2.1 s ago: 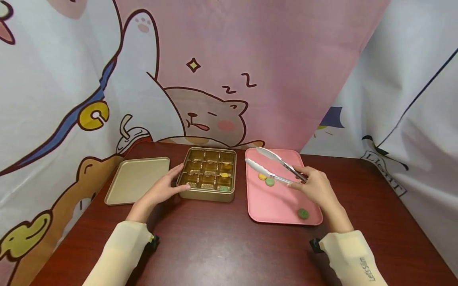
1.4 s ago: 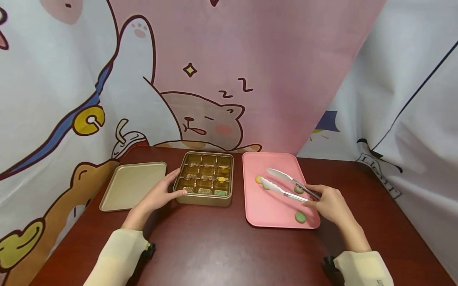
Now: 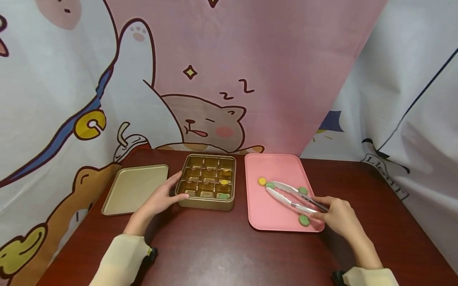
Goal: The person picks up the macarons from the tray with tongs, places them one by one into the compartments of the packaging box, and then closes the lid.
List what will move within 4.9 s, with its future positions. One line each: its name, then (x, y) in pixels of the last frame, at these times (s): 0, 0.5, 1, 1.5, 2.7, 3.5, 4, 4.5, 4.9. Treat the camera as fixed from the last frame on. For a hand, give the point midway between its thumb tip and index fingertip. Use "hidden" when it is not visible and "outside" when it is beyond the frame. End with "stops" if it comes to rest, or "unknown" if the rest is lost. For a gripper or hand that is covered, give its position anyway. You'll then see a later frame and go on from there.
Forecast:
metal tongs with white tips: (296, 199) (296, 199) (295, 193) (293, 190) (267, 179) (240, 168) (236, 167) (248, 165) (258, 165)
green macaron: (270, 186) (269, 184) (269, 179) (266, 177) (239, 167) (216, 159) (211, 170) stops
right hand: (317, 208) (317, 207) (318, 203) (315, 200) (285, 186) (259, 174) (254, 173) (263, 172) (276, 173)

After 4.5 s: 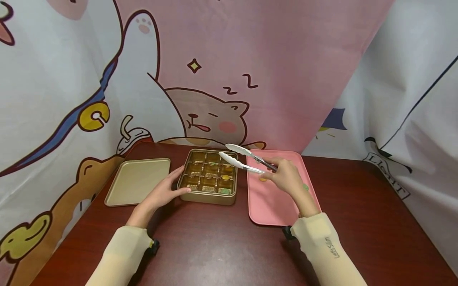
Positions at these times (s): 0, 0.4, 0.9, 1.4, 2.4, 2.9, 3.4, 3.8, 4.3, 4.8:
metal tongs with white tips: (250, 160) (260, 161) (272, 166) (280, 173) (288, 187) (288, 189) (288, 190) (285, 192) (285, 189) (281, 186)
yellow macaron: (263, 179) (263, 179) (263, 179) (263, 179) (263, 179) (264, 176) (262, 177) (259, 179) (258, 176) (253, 172)
right hand: (265, 168) (277, 169) (291, 173) (300, 181) (307, 194) (307, 197) (306, 197) (305, 199) (305, 197) (300, 194)

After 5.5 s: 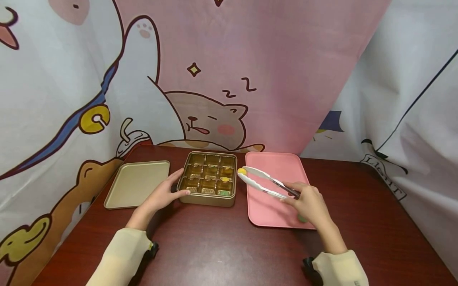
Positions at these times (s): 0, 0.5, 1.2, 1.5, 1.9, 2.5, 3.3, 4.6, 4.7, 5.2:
metal tongs with white tips: (269, 184) (259, 182) (239, 179) (238, 178) (250, 180) (286, 187) (335, 219) (332, 222) (328, 220) (324, 221)
yellow macaron: (242, 172) (231, 171) (214, 170) (210, 178) stops
green macaron: (301, 218) (301, 218) (301, 218) (301, 218) (301, 218) (301, 218) (301, 218) (295, 208) (291, 206) (291, 206)
right hand: (288, 192) (277, 190) (258, 186) (257, 185) (268, 187) (307, 197) (358, 228) (356, 231) (351, 230) (345, 230)

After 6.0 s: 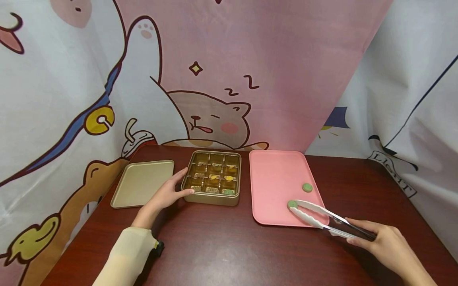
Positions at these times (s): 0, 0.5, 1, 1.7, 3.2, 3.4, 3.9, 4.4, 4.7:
metal tongs with white tips: (329, 220) (322, 217) (305, 203) (269, 189) (269, 188) (279, 189) (298, 190) (313, 193) (321, 197)
green macaron: (292, 205) (285, 200) (268, 189) (235, 178) (212, 190) stops
right hand: (354, 232) (345, 226) (326, 209) (289, 194) (291, 195) (299, 196) (319, 198) (333, 203) (341, 207)

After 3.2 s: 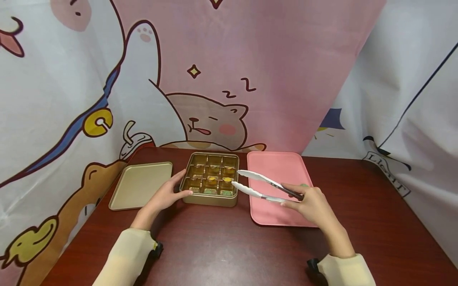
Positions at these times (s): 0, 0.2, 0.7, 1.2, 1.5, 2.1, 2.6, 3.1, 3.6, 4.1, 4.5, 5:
metal tongs with white tips: (266, 188) (276, 189) (295, 190) (309, 193) (317, 196) (327, 201) (329, 204) (328, 204) (329, 204) (330, 204) (328, 204) (325, 202)
green macaron: (304, 186) (304, 186) (304, 186) (304, 186) (304, 186) (304, 186) (304, 186) (303, 188) (302, 188) (302, 189) (299, 188) (293, 184)
right hand: (288, 195) (296, 196) (315, 198) (329, 202) (337, 206) (347, 212) (350, 214) (351, 215) (353, 216) (353, 216) (350, 214) (343, 211)

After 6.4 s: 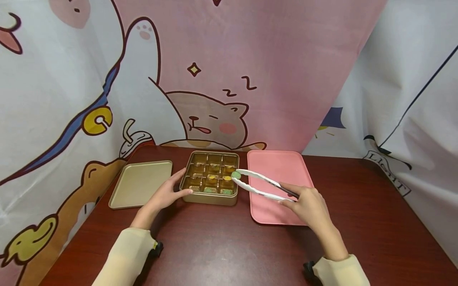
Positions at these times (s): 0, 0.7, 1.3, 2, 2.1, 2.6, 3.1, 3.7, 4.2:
metal tongs with white tips: (266, 187) (232, 186) (221, 186) (242, 173) (248, 171) (281, 167) (319, 172) (341, 179) (344, 188)
green macaron: (236, 176) (204, 178) (200, 183) (195, 189) stops
right hand: (286, 194) (251, 192) (240, 191) (260, 180) (266, 178) (301, 176) (337, 180) (358, 189) (362, 197)

